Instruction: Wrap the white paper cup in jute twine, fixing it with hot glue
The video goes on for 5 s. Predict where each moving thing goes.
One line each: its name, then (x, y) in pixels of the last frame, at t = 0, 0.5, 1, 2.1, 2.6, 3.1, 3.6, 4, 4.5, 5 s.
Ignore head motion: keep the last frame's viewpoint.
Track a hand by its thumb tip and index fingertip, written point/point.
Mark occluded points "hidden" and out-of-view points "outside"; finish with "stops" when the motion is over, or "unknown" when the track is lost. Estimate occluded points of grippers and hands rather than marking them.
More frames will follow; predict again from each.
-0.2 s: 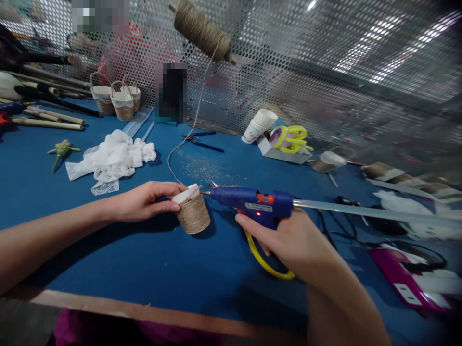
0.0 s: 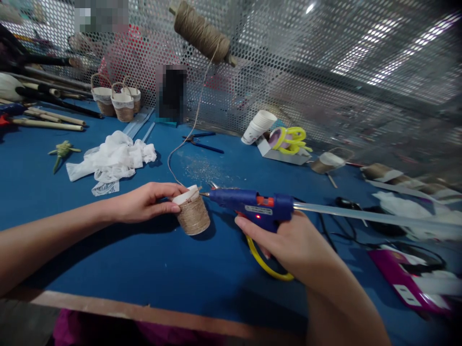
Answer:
twine-wrapped white paper cup: (192, 211) (192, 211) (192, 211) (191, 207) (192, 221) (198, 230) (194, 221) stops
blue hot glue gun: hidden hidden hidden (254, 175) (227, 168) (226, 174) stops
jute twine strand: (171, 155) (171, 155) (171, 155) (171, 155) (171, 155) (171, 155) (188, 163) stops
left hand: (180, 207)/(183, 214) (180, 207)/(184, 214) (180, 208)/(184, 214) (180, 204)/(183, 206) (183, 217)/(183, 218) (185, 229)/(186, 230) (186, 215)/(184, 219) stops

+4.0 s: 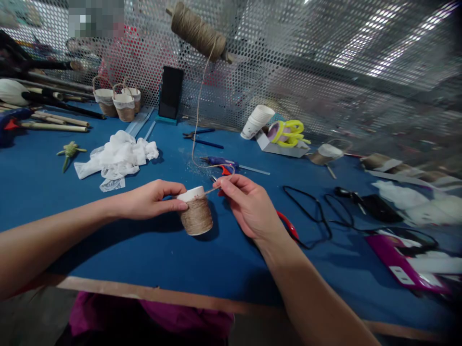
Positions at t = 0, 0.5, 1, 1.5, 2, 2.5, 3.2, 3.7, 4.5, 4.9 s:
twine-wrapped white paper cup: (195, 211) (196, 209) (197, 209) (199, 211) (204, 212) (198, 206) (197, 205) (204, 209) (202, 200) (193, 190)
blue hot glue gun: (224, 164) (224, 164) (224, 164) (224, 164) (224, 164) (224, 164) (224, 164) (224, 164) (237, 154) (259, 176)
left hand: (190, 204)/(186, 210) (189, 202)/(188, 207) (188, 203)/(187, 208) (187, 205)/(187, 210) (189, 211)/(191, 213) (206, 207)/(197, 207) (203, 210)/(196, 208) (197, 208)/(191, 211) (192, 200)/(187, 203) (186, 188)/(180, 191)
right hand: (220, 181)/(219, 183) (218, 182)/(218, 185) (215, 184)/(215, 188) (211, 187)/(212, 191) (213, 184)/(212, 192) (206, 191)/(206, 194) (206, 192)/(206, 193) (205, 188)/(192, 181) (234, 164)/(239, 158) (240, 195)/(241, 200)

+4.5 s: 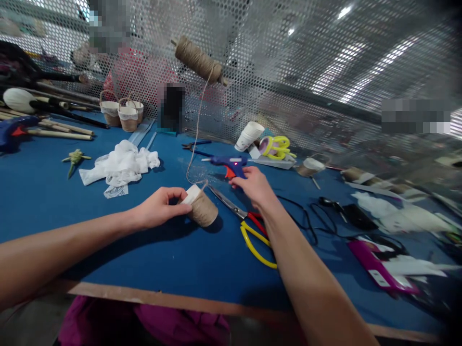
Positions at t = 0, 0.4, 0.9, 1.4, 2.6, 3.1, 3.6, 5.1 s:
twine-wrapped white paper cup: (201, 207) (193, 197) (197, 209) (196, 201) (194, 197) (194, 198) (195, 198) (195, 202)
blue hot glue gun: (232, 165) (253, 187) (241, 193) (246, 194) (239, 201) (238, 201) (243, 196) (242, 199)
left hand: (192, 207)/(188, 209) (186, 196)/(181, 198) (190, 207)/(187, 209) (188, 198)/(183, 200) stops
right hand: (229, 174)/(234, 168) (236, 203)/(237, 208) (225, 205)/(225, 204) (230, 204)/(230, 206) (225, 208)/(223, 208) (227, 203)/(224, 208) (230, 205)/(233, 213) (229, 207)/(233, 214)

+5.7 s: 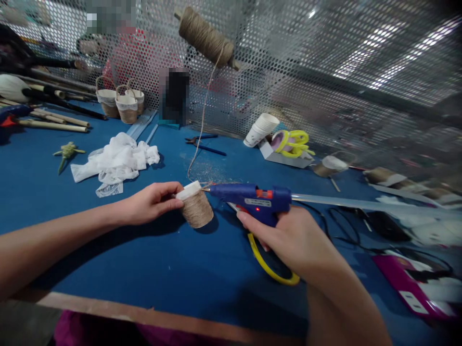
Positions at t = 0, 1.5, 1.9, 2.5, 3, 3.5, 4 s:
right hand: (237, 211)/(262, 238) (236, 215)/(236, 218) (233, 217)/(233, 219) (240, 208)/(247, 227) (239, 209)/(259, 236) (239, 211)/(256, 235) (239, 209)/(253, 228)

